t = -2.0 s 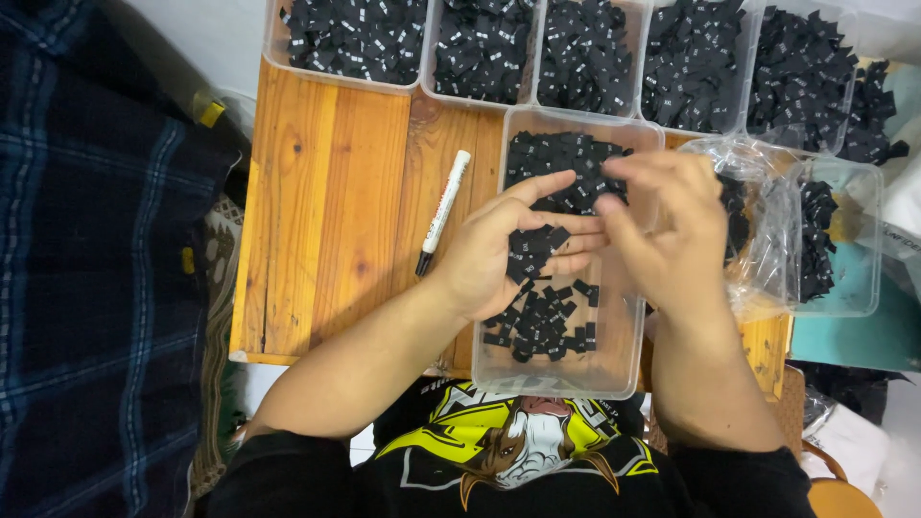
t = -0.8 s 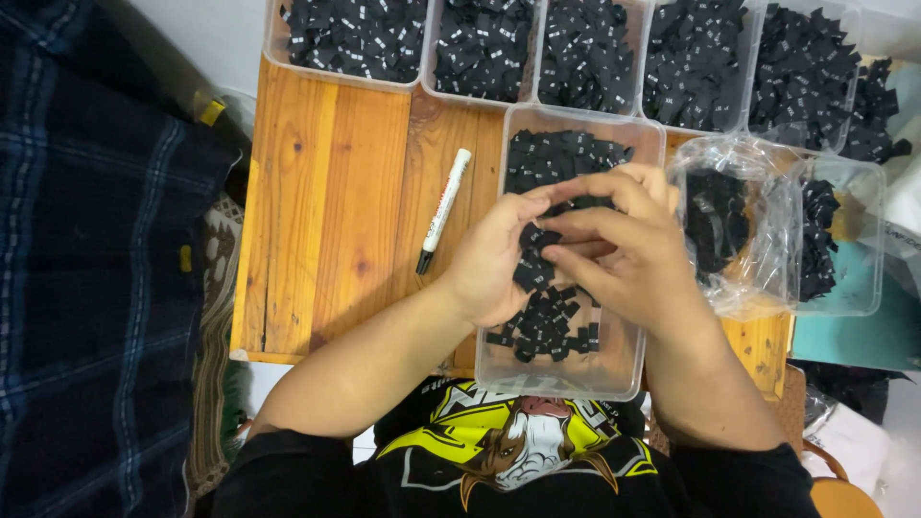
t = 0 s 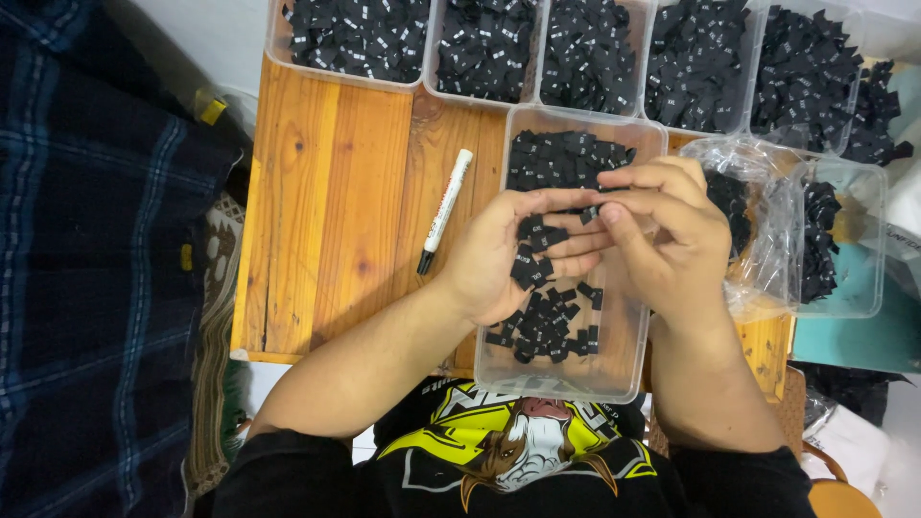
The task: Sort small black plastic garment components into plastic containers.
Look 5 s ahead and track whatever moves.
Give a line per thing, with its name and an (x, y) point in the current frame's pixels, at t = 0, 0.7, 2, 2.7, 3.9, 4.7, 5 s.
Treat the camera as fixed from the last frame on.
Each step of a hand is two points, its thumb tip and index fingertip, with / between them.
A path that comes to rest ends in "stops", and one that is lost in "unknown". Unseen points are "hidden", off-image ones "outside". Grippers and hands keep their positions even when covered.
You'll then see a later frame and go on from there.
bunch of small black tags: (534, 252) (529, 247) (521, 239) (533, 241) (487, 205) (530, 231) (530, 232)
left hand: (548, 192)/(601, 193) (539, 187)/(589, 178) (512, 183)/(570, 167) (525, 187)/(585, 188) (469, 149)/(537, 158) (511, 169)/(592, 172) (511, 171)/(594, 175)
right hand: (603, 199)/(595, 197) (589, 197)/(605, 187) (541, 266)/(547, 250) (551, 244)/(556, 236) (619, 181)/(618, 182) (528, 271)/(530, 238) (532, 266)/(531, 256)

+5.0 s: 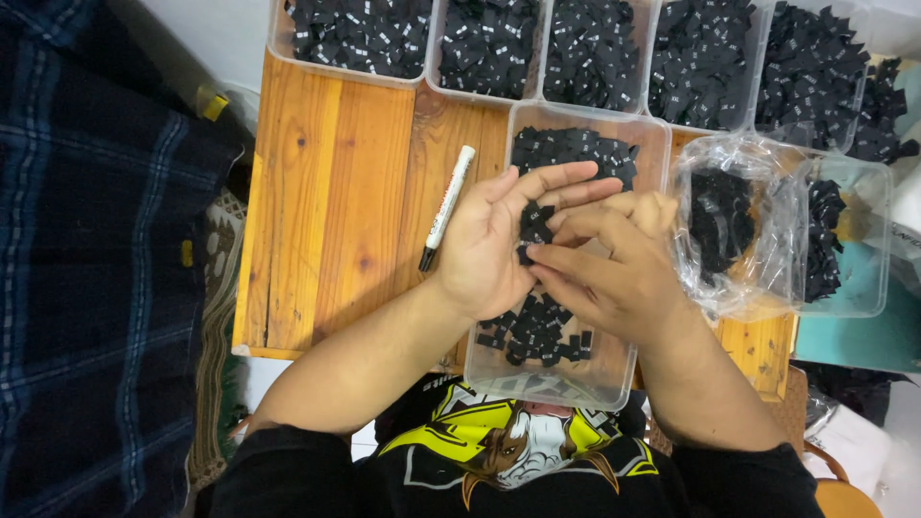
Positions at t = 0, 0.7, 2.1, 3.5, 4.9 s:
bunch of small black tags: (532, 230) (533, 228) (560, 222) (559, 229) (546, 234)
left hand: (513, 168)/(596, 173) (528, 185)/(582, 170) (568, 212)/(590, 176) (555, 234)/(593, 197) (543, 201)/(573, 155)
right hand: (534, 264)/(533, 254) (642, 184)/(640, 190) (579, 224)/(584, 197) (581, 221)/(594, 209) (553, 225)/(561, 220)

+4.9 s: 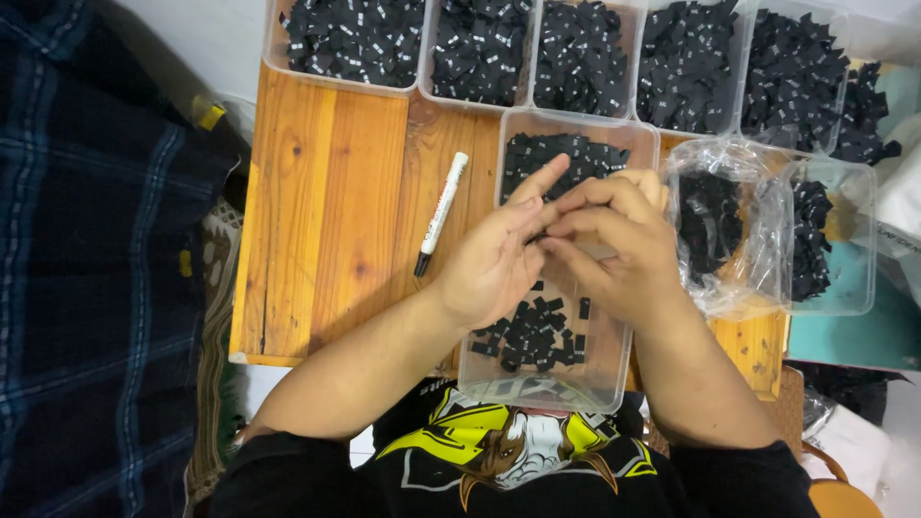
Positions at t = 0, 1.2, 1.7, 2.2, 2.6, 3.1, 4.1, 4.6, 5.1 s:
bunch of small black tags: (538, 239) (563, 215) (566, 209) hidden hidden hidden hidden hidden hidden
bunch of small black tags: (530, 335) (530, 335) (530, 335) (530, 335) (530, 335) (504, 332) (492, 301) (494, 296) (502, 289)
left hand: (534, 207)/(563, 162) (558, 217)/(561, 206) (554, 205)/(562, 193) (537, 191)/(547, 162) (516, 243)/(500, 223) (505, 234)/(491, 237) (516, 238)/(501, 237) stops
right hand: (545, 230)/(552, 225) (585, 203)/(581, 200) (590, 195)/(594, 188) (583, 221)/(586, 217) (527, 313)/(524, 284) (557, 362)/(563, 360) (583, 312)/(580, 305) (578, 335)/(550, 320) (521, 359)/(503, 350)

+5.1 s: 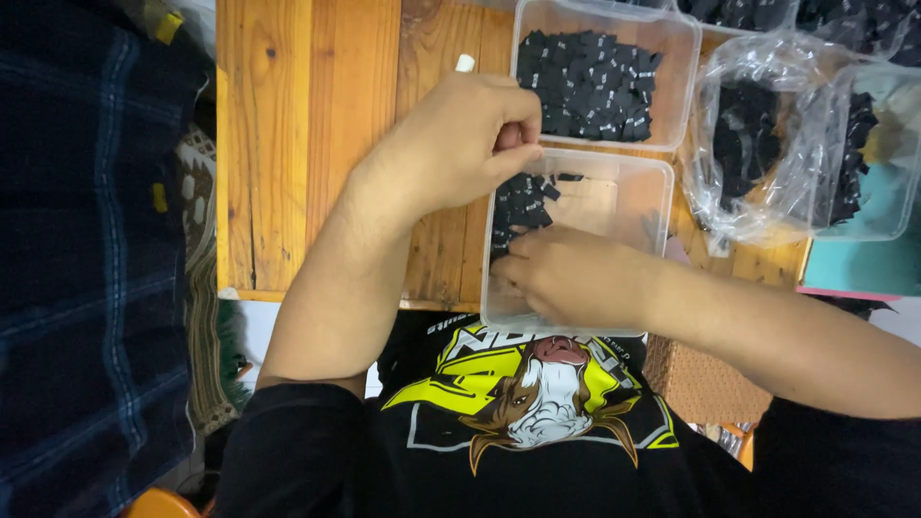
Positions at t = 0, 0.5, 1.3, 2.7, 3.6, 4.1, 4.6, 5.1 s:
bunch of small black tags: (522, 209) (507, 216) (535, 213) (623, 176) (576, 150) (583, 182) (602, 198) (589, 174)
clear plastic container: (576, 242) (576, 244) (574, 240) (610, 283) stops
left hand: (535, 150)/(516, 156) (539, 153)/(519, 154) (554, 150)/(531, 140) (580, 121)/(642, 144) (535, 93)/(611, 101) (551, 101)/(622, 149) (561, 94)/(614, 161) (564, 120)/(611, 124)
right hand: (529, 293)/(509, 284) (517, 258)/(526, 182) (566, 211)/(551, 200) (613, 130)/(610, 130) (641, 89)/(643, 98) (629, 104)/(622, 85) (580, 157)/(583, 150) (642, 106)/(644, 113)

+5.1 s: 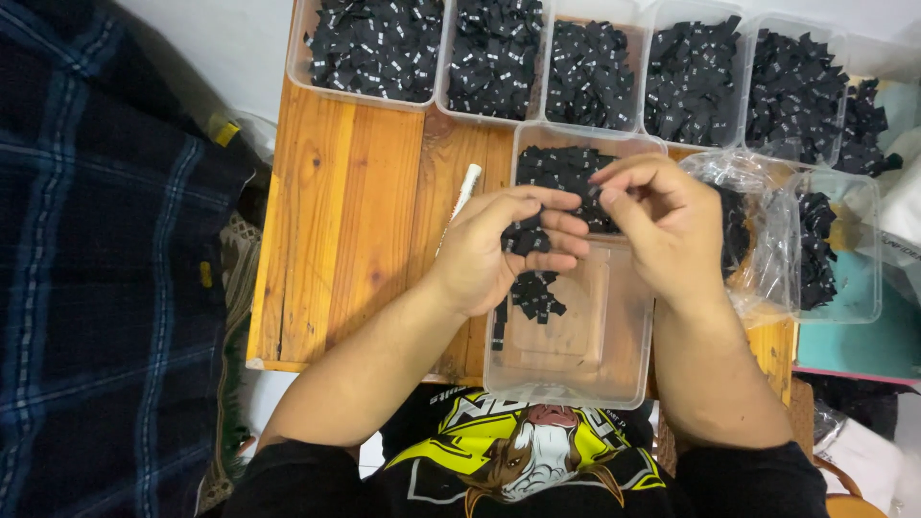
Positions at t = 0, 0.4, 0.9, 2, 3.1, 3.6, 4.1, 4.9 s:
left hand: (539, 200)/(579, 203) (527, 216)/(574, 188) (517, 199)/(569, 189) (553, 215)/(578, 189) (509, 173)/(573, 179) (513, 175)/(574, 174) (548, 198)/(580, 181) (555, 200)/(572, 184)
right hand: (603, 190)/(605, 194) (609, 170)/(602, 150) (537, 231)/(541, 226) (607, 175)/(612, 159) (586, 182)/(588, 172) (553, 216)/(560, 208) (601, 182)/(606, 183) (609, 168)/(612, 174)

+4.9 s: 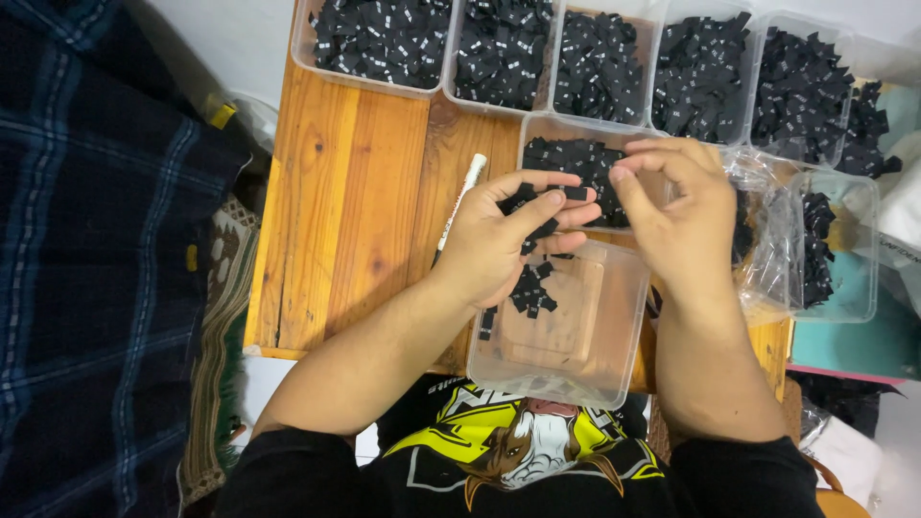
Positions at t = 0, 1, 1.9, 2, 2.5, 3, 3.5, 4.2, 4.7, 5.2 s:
bunch of small black tags: (535, 213) (527, 216) (521, 210) (520, 210) (523, 210) (516, 206) (521, 210) (510, 208) (522, 209) (535, 228)
left hand: (563, 194)/(580, 179) (506, 163)/(575, 176) (501, 162)/(567, 159) (502, 165)/(569, 164) (499, 166)/(570, 162) (487, 174)/(547, 144) (491, 176)/(564, 153) (479, 180)/(537, 144) (496, 179)/(558, 149) (541, 202)/(571, 171)
right hand: (617, 164)/(620, 170) (571, 232)/(573, 198) (560, 219)/(571, 192) (526, 254)/(536, 222) (556, 232)/(565, 217) (581, 204)/(579, 190) (543, 227)/(555, 223) (627, 158)/(618, 153) (551, 222)/(561, 219) (594, 185)/(591, 193)

